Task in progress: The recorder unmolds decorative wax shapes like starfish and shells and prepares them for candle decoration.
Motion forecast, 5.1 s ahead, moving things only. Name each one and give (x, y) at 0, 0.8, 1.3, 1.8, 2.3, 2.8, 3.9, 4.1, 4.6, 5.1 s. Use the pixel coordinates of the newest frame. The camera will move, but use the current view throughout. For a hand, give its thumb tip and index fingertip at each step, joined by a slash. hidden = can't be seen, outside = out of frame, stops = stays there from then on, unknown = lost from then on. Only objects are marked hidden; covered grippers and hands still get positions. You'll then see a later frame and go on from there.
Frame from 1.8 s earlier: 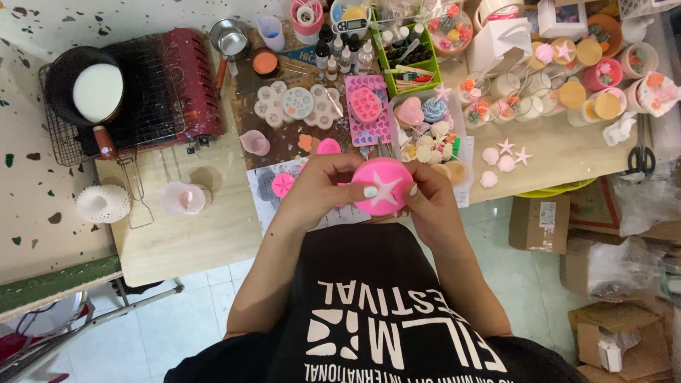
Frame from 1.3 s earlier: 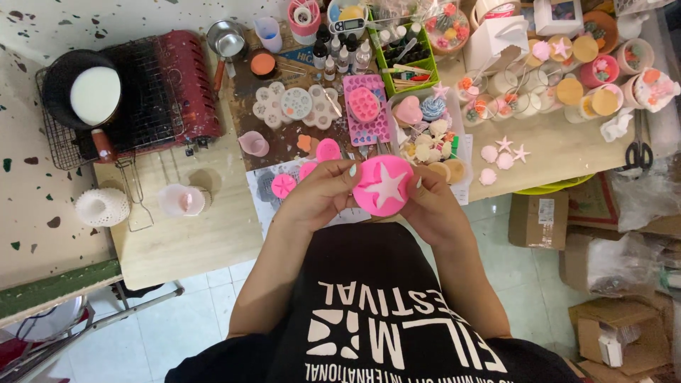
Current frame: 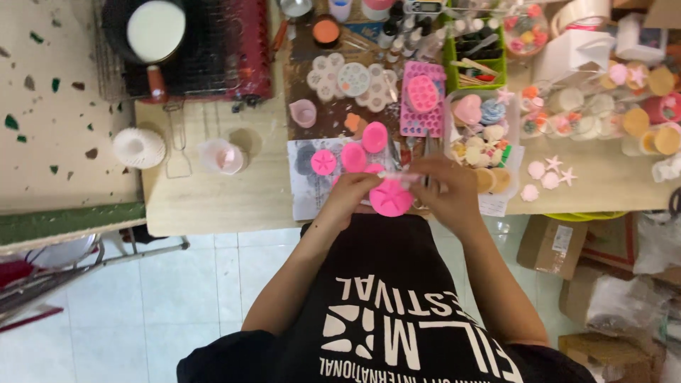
round pink silicone starfish mold: (390, 198) (314, 194) (320, 198) stops
pale pink wax starfish: (398, 177) (468, 183) (564, 216) (555, 201) stops
translucent plastic pouring cup: (221, 156) (221, 156) (221, 156) (221, 156) (221, 156) (221, 156) (224, 171) (225, 167) (253, 183) (251, 182)
left hand: (378, 177)/(384, 183) (302, 190)/(305, 186) (312, 192)/(307, 183) (291, 221)/(284, 213) (281, 239)/(276, 241) (255, 251)/(250, 251) (234, 180)/(228, 177) (234, 180)/(230, 178) (248, 198)/(248, 187) (272, 187)/(248, 174)
right hand: (409, 185)/(412, 171) (481, 190)/(478, 190) (567, 217)/(566, 217) (562, 206)/(565, 201) (500, 145)/(501, 140) (480, 143)/(479, 137) (238, 187)/(242, 158) (245, 179)/(252, 155) (296, 190)/(296, 178) (396, 186)/(398, 182)

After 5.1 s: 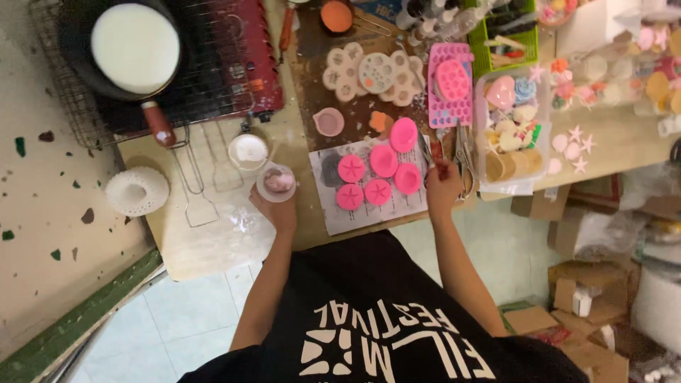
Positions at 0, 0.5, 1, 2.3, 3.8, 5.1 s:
translucent plastic pouring cup: (277, 183) (273, 180) (275, 177) (290, 171) (297, 172) (300, 171)
wooden-handled knife: hidden (449, 166) (448, 163) (362, 181) (300, 178) (297, 175)
right hand: (432, 167)/(434, 163) (457, 181)/(458, 177) (442, 180)/(446, 182) (385, 201)/(382, 186) (325, 182)/(322, 180) (306, 184)/(308, 183)

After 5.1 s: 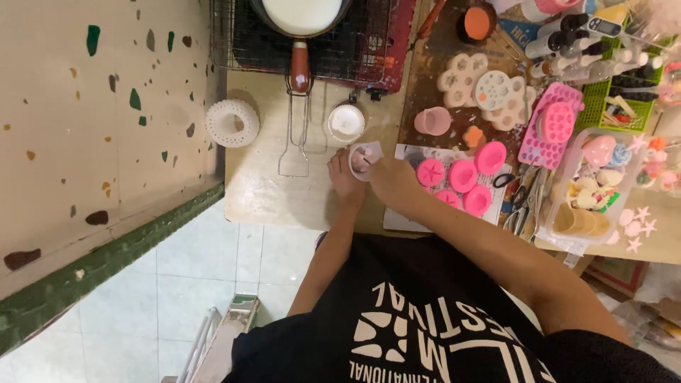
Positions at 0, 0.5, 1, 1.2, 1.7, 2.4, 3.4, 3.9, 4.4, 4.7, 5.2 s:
right hand: (376, 175)/(378, 175) (393, 189)/(394, 176) (390, 190)/(393, 184) (380, 194)/(382, 192) (383, 195)/(384, 188) (385, 192)/(389, 183) (384, 187)/(386, 183) (373, 193)/(376, 192) (391, 179)/(385, 174) (402, 177)/(403, 176) (391, 167)/(394, 166)

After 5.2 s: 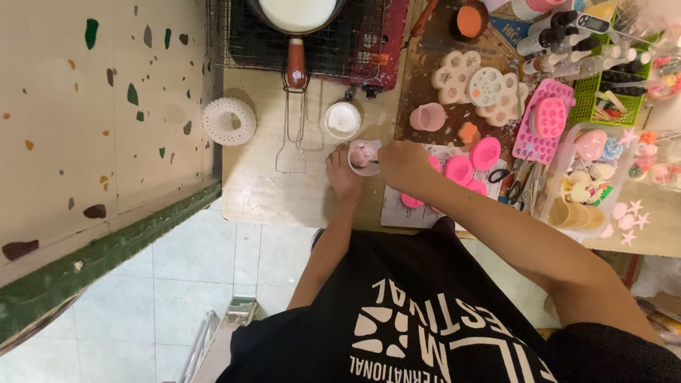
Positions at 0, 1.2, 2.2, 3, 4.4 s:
right hand: (390, 164)/(393, 164) (389, 168)/(392, 167) (393, 178)/(389, 168) (401, 178)/(392, 161) (394, 184)/(385, 165)

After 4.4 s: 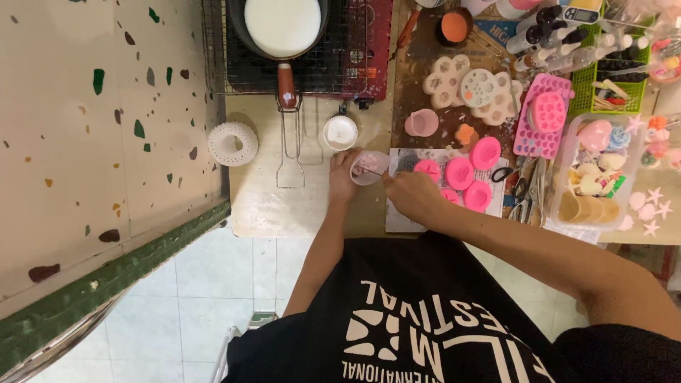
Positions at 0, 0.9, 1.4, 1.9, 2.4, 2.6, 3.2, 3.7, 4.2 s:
wooden-handled knife: (378, 174) (372, 169) (368, 170) (363, 176) (361, 170) (362, 168) (357, 170) (367, 166) (488, 171)
right hand: (398, 191)/(388, 173) (387, 194)/(388, 182) (383, 186)/(392, 184) (379, 205)/(381, 204) (376, 194)/(380, 193) (377, 193)/(383, 182) (374, 179)/(377, 180) (398, 189)/(396, 181) (506, 201)/(511, 178)

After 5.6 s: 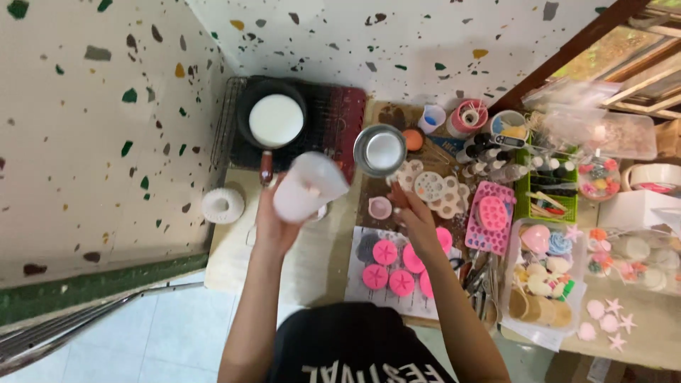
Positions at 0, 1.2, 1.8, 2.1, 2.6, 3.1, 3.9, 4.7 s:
translucent plastic pouring cup: (310, 187) (379, 224) (382, 229) (383, 238) (345, 192) (327, 221) (308, 289) (295, 279)
wooden-handled knife: (471, 282) (471, 282) (471, 282) (471, 282) (471, 282) (471, 282) (471, 282) (486, 323)
small steel saucepan with wooden handle: (380, 150) (378, 234) (380, 232) (380, 233) (382, 213) (376, 228) (360, 247) (349, 249)
left hand: (272, 184)/(290, 174) (376, 234)/(383, 207) (388, 261)/(391, 217) (392, 268)/(393, 228) (325, 194)/(310, 164) (281, 190)/(327, 191) (296, 276)/(308, 274) (288, 307)/(308, 296)
right hand: (400, 210)/(391, 199) (395, 291)/(382, 280) (392, 291)/(378, 283) (391, 294)/(378, 284) (392, 291)/(382, 278) (391, 307)/(385, 282) (362, 292)/(358, 285) (463, 331)/(459, 332)

